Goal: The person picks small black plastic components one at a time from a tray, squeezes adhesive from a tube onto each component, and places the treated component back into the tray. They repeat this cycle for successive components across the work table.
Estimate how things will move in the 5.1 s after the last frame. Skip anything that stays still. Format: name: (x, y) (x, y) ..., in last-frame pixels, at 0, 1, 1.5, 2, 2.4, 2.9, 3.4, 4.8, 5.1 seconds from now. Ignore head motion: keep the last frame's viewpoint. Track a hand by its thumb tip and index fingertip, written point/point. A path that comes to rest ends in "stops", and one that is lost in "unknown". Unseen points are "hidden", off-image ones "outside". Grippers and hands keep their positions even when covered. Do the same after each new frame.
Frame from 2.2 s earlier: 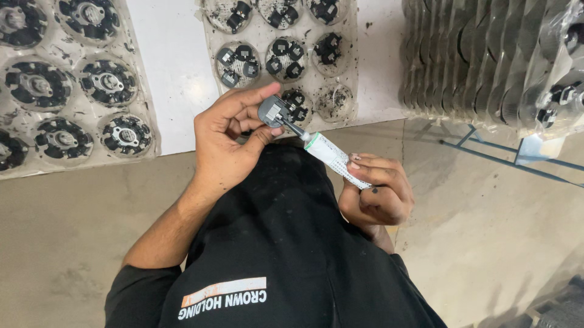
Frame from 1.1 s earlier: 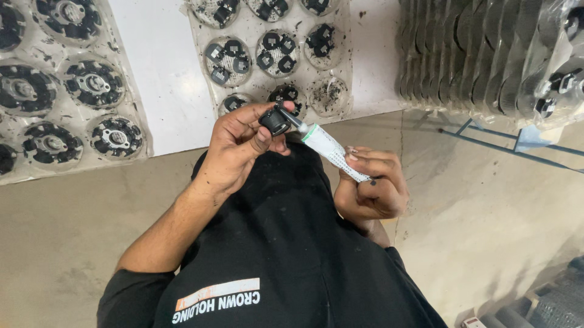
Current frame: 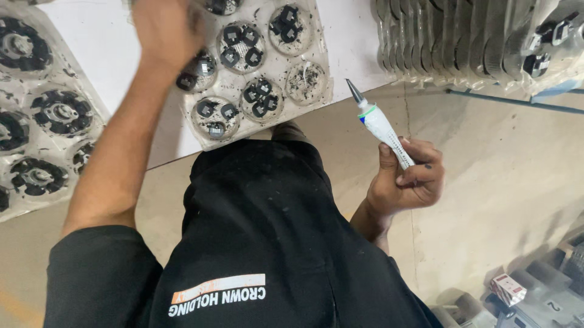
white adhesive tube with nozzle: (380, 127) (414, 98) (416, 115) (418, 115) (419, 113) (425, 108) (425, 103) (440, 106) (443, 100)
small black plastic component: (288, 34) (305, 54) (356, 90) (359, 92) (354, 87) (372, 95) (370, 91) (309, 43) (309, 43)
left hand: (212, 22)/(220, 13) (313, 65)/(300, 44) (365, 97)/(356, 67) (363, 104)/(359, 73) (360, 101)/(351, 69) (377, 107)/(370, 79) (372, 102)/(372, 77) (278, 30)/(272, 18) (296, 36)/(284, 26)
right hand: (385, 142)/(403, 174) (420, 112)/(454, 121) (431, 116)/(465, 142) (442, 113)/(467, 142) (443, 112)/(468, 140) (449, 106)/(473, 135) (445, 103)/(475, 131) (447, 116)/(477, 136) (454, 111)/(480, 131)

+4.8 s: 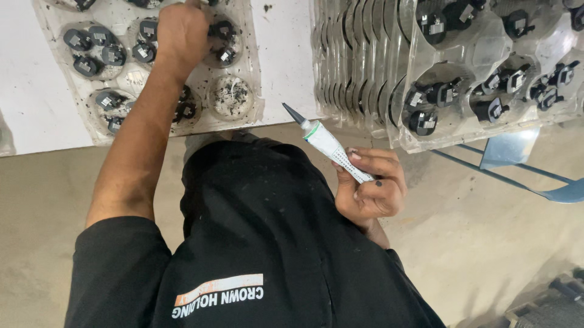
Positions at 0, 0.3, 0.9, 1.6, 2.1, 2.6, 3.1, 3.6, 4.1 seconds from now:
white adhesive tube with nozzle: (329, 146) (338, 141) (316, 151) (307, 149) (308, 149) (315, 146) (314, 144) (318, 137) (322, 142)
small black plastic component: (210, 30) (193, 26) (231, 106) (237, 110) (238, 108) (251, 116) (257, 120) (249, 109) (202, 40)
left hand: (213, 39)/(205, 25) (202, 42)/(184, 28) (253, 117)/(240, 86) (245, 121)/(236, 85) (248, 124)/(239, 84) (259, 130)/(255, 93) (254, 131)/(262, 104) (244, 118)/(247, 94) (211, 53)/(199, 31)
right hand: (335, 158)/(361, 186) (346, 155)/(370, 181) (325, 156)/(357, 179) (328, 153)/(349, 190) (333, 152)/(351, 189) (332, 148)/(353, 185) (337, 151)/(355, 186) (335, 144)/(361, 180) (331, 154)/(361, 182)

